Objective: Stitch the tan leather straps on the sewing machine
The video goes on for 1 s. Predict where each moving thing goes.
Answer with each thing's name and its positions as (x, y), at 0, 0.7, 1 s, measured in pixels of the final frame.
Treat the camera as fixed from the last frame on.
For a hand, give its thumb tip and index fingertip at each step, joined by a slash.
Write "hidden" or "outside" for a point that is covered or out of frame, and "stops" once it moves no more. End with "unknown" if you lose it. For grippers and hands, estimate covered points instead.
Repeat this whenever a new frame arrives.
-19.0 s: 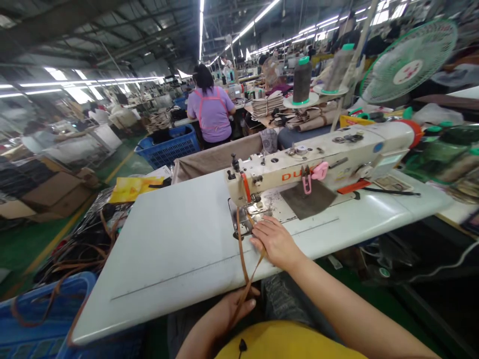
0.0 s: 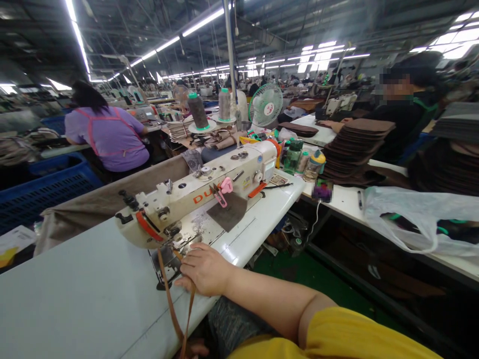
right hand: (173, 288)/(187, 275) (173, 286)/(186, 275) (174, 279)/(176, 273)

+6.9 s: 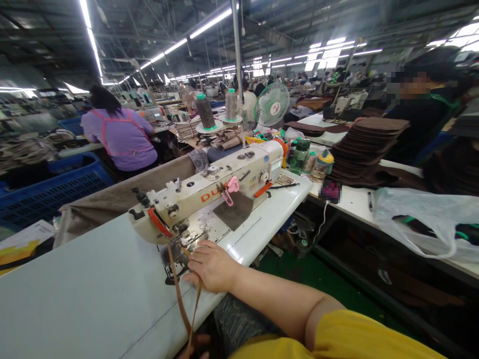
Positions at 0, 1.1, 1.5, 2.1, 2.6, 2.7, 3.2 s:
tan leather straps: (197, 304) (196, 309) (195, 309) (197, 312) (194, 318) stops
right hand: (183, 280)/(194, 270) (183, 279)/(193, 270) (182, 279)/(192, 270) (182, 273)/(182, 269) stops

